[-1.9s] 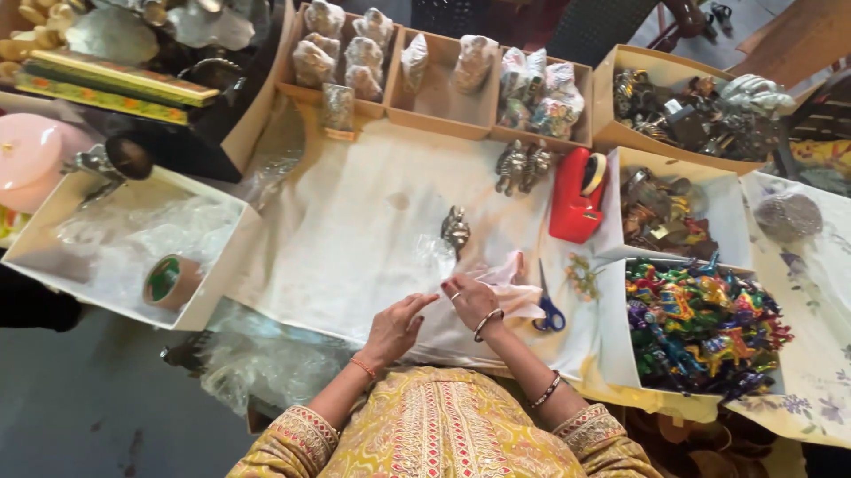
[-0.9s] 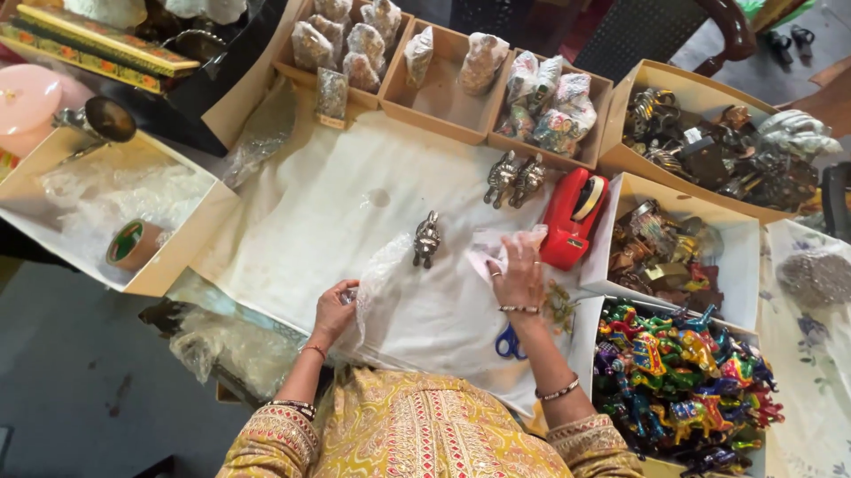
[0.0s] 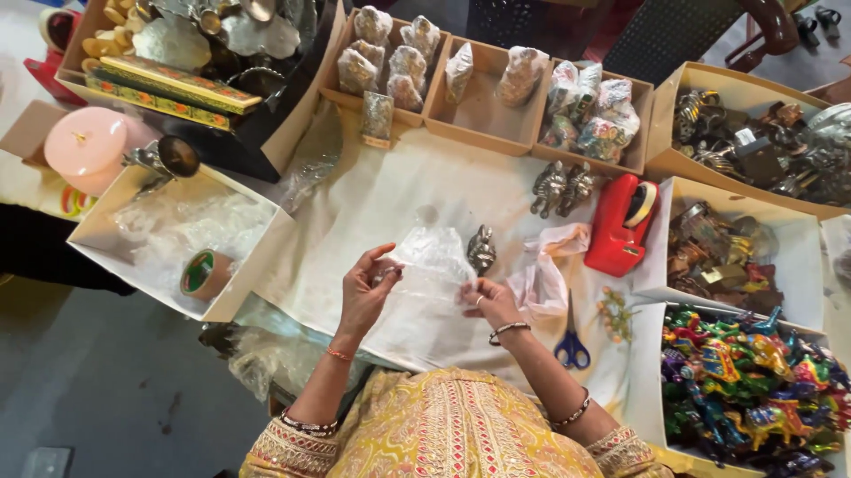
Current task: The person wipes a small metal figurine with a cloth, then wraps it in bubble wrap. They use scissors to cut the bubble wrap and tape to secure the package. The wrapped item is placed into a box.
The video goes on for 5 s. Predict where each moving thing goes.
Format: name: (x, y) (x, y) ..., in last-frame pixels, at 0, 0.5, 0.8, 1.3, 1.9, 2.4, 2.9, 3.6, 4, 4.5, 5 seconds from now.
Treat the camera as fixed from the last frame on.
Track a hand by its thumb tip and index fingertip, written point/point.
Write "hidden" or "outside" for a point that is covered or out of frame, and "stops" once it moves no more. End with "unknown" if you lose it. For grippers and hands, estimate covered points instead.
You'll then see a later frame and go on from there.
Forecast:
clear bubble wrap sheet: (429, 270) (421, 292) (406, 301) (402, 294) (397, 287) (429, 255) (431, 291) (427, 254) (428, 289) (436, 280) (448, 279)
left hand: (398, 271)/(394, 245) (427, 293)/(440, 252) (430, 317)/(449, 273) (364, 244)/(363, 249) (378, 246)/(383, 241) (378, 243)/(318, 201) (398, 266)/(398, 258) (401, 273)/(398, 259) (398, 282)/(382, 273) (412, 274)/(417, 255) (346, 236)/(349, 233)
right hand: (470, 291)/(465, 287) (443, 302)/(440, 264) (435, 303)/(428, 286) (473, 279)/(475, 276) (452, 293)/(456, 271) (476, 254)/(464, 256) (482, 249)/(474, 251) (467, 264)/(459, 258) (477, 256)/(472, 256) (486, 246)/(483, 249) (509, 247)/(493, 261)

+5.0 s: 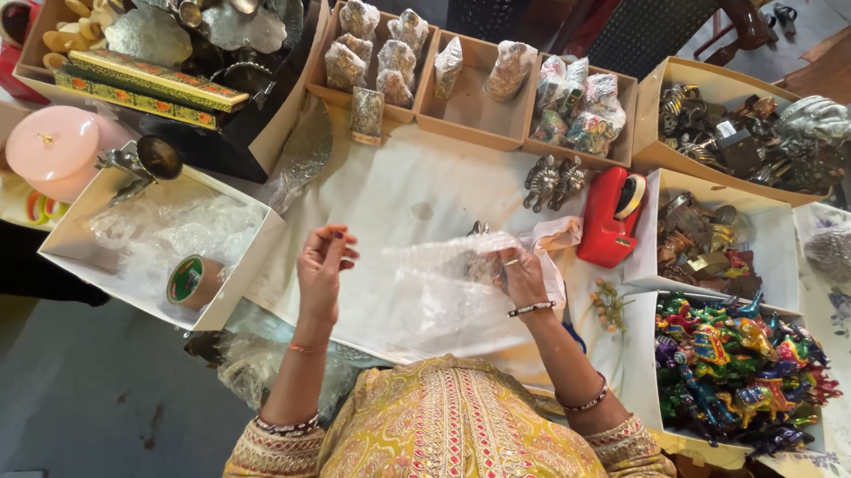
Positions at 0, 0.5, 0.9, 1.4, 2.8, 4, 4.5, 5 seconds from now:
clear bubble wrap sheet: (445, 276) (424, 299) (392, 293) (375, 287) (401, 277) (380, 287) (389, 277) (389, 300)
left hand: (343, 236)/(345, 233) (412, 270)/(420, 257) (363, 240)/(367, 226) (325, 226)/(316, 211) (432, 314)/(425, 311) (361, 302)/(358, 286) (398, 306)/(367, 287) (347, 294)/(344, 288)
right hand: (506, 243)/(491, 257) (445, 286)/(445, 268) (448, 277)/(448, 271) (451, 278)/(452, 273) (474, 289)/(473, 293) (416, 338)/(414, 287) (413, 340)/(413, 281) (413, 337)/(419, 286)

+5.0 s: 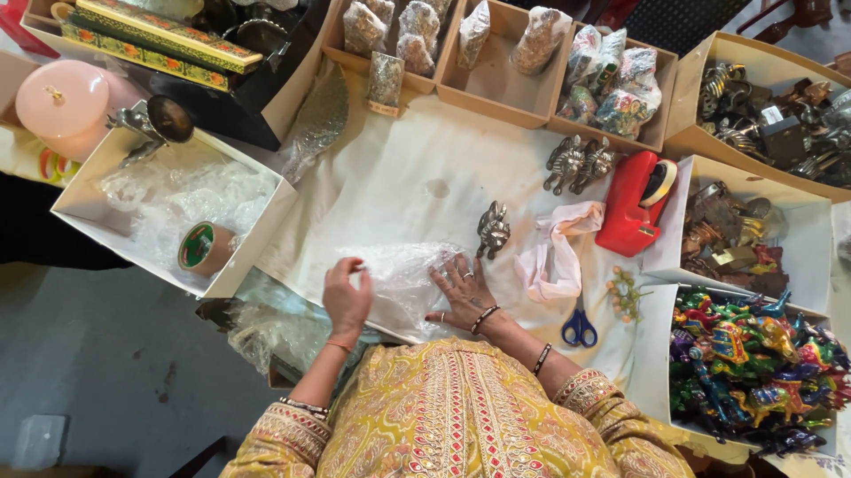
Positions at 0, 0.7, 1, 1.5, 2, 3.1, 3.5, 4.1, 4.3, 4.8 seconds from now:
clear bubble wrap sheet: (403, 281) (410, 277) (413, 265) (404, 239) (401, 226) (409, 241) stops
pale pink cloth: (555, 251) (555, 251) (555, 251) (555, 251) (555, 251) (555, 251) (569, 236) (582, 222) (565, 231) (500, 204)
left hand: (361, 274)/(358, 267) (399, 227)/(401, 231) (405, 187)/(401, 184) (440, 265)/(450, 235) (442, 254)/(446, 221) (438, 288)/(438, 249) stops
right hand: (426, 320)/(433, 269) (426, 314)/(431, 267) (425, 316)/(430, 268) (424, 312)/(431, 268) (425, 310)/(431, 267) (462, 270)/(457, 261) (545, 256)/(551, 235) (549, 234)/(570, 211) (529, 253)/(543, 223) (486, 221)/(487, 211)

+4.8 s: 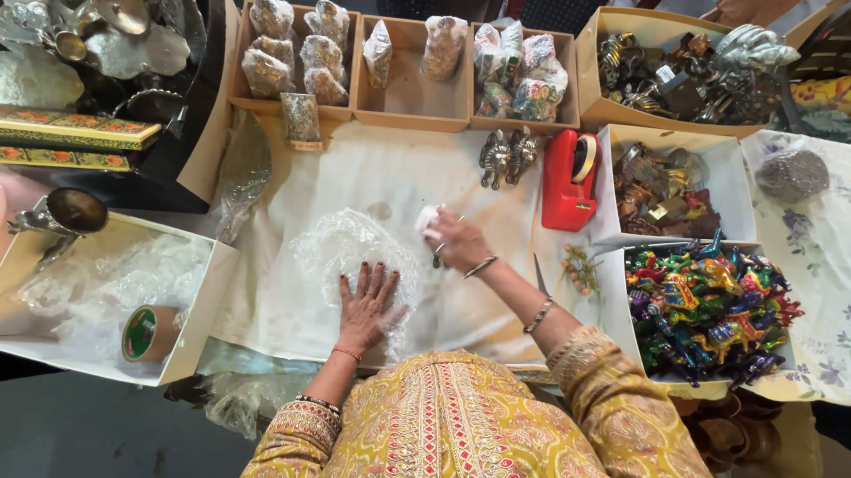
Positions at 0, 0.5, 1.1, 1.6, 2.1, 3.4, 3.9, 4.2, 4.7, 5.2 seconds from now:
clear bubble wrap sheet: (359, 270) (360, 264) (356, 266) (358, 267) (357, 267) (395, 261) stops
pale pink cloth: (429, 220) (425, 223) (521, 216) stops
metal elephant figurine: (437, 246) (437, 246) (437, 246) (443, 236) (523, 221) stops
left hand: (405, 308)/(395, 270) (403, 310)/(395, 271) (404, 306)/(395, 268) (403, 308)/(395, 269) (402, 308)/(394, 269) (388, 275)/(386, 245) (396, 274)/(394, 250) stops
right hand: (430, 234)/(428, 224) (409, 211)/(420, 232) (510, 197)/(525, 195) (431, 239)/(454, 210) (519, 227)/(539, 202) (426, 311)/(420, 269) stops

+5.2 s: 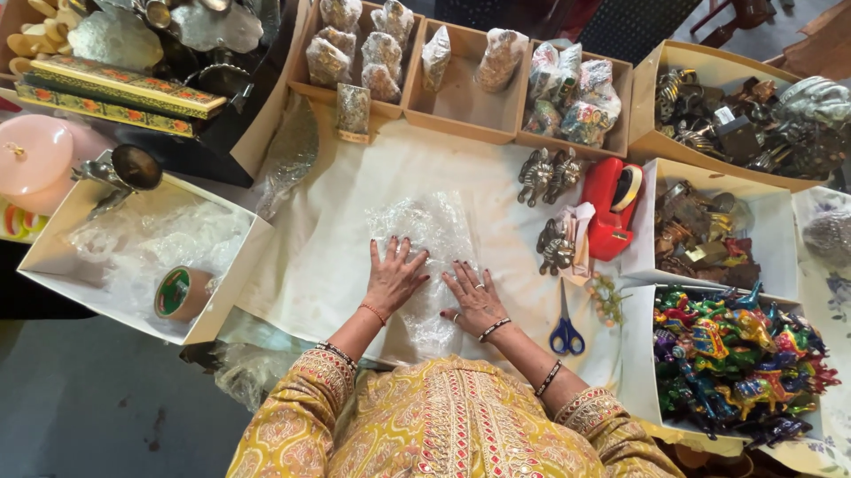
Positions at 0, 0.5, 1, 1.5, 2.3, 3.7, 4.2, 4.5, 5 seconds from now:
metal elephant figurine: (556, 246) (556, 246) (556, 246) (556, 246) (556, 246) (556, 246) (556, 246) (553, 242) (476, 257)
left hand: (427, 276)/(424, 251) (427, 272)/(424, 249) (424, 279)/(424, 248) (435, 290)/(432, 264) (433, 304)/(432, 282) (426, 289)/(430, 262) (450, 330)/(447, 284) stops
right hand: (443, 315)/(446, 274) (442, 314)/(446, 273) (441, 313)/(446, 273) (441, 312)/(445, 271) (441, 309)/(444, 269) (441, 311)/(445, 271) (512, 259)/(521, 242) (541, 254)/(564, 231) (477, 271)/(490, 237)

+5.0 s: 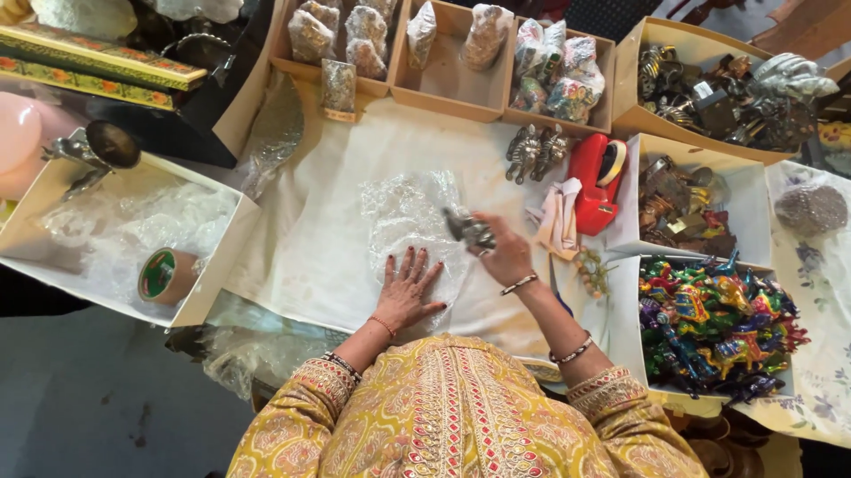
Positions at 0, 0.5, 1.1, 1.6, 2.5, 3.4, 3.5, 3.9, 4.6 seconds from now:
clear bubble wrap sheet: (415, 239) (401, 237) (407, 243) (410, 251) (407, 231) (401, 224) (401, 228) (408, 235) (423, 237)
metal elephant figurine: (469, 231) (403, 236) (412, 236) (414, 240) (414, 240) (409, 243) (409, 243) (407, 241) (424, 238)
left hand: (445, 307)/(440, 263) (445, 305)/(433, 267) (446, 304)/(444, 290) (421, 327)/(429, 304) (386, 229)/(385, 217) (412, 263)/(404, 228) (408, 261)/(403, 231) (389, 209)/(380, 181) (416, 223)/(414, 222)
right hand: (470, 246)/(482, 212) (415, 247)/(401, 216) (424, 231)/(419, 213) (461, 239)/(458, 228) (441, 227)/(439, 227) (418, 246)/(409, 223) (419, 248)/(413, 224) (422, 255)/(412, 225) (428, 257)/(430, 211)

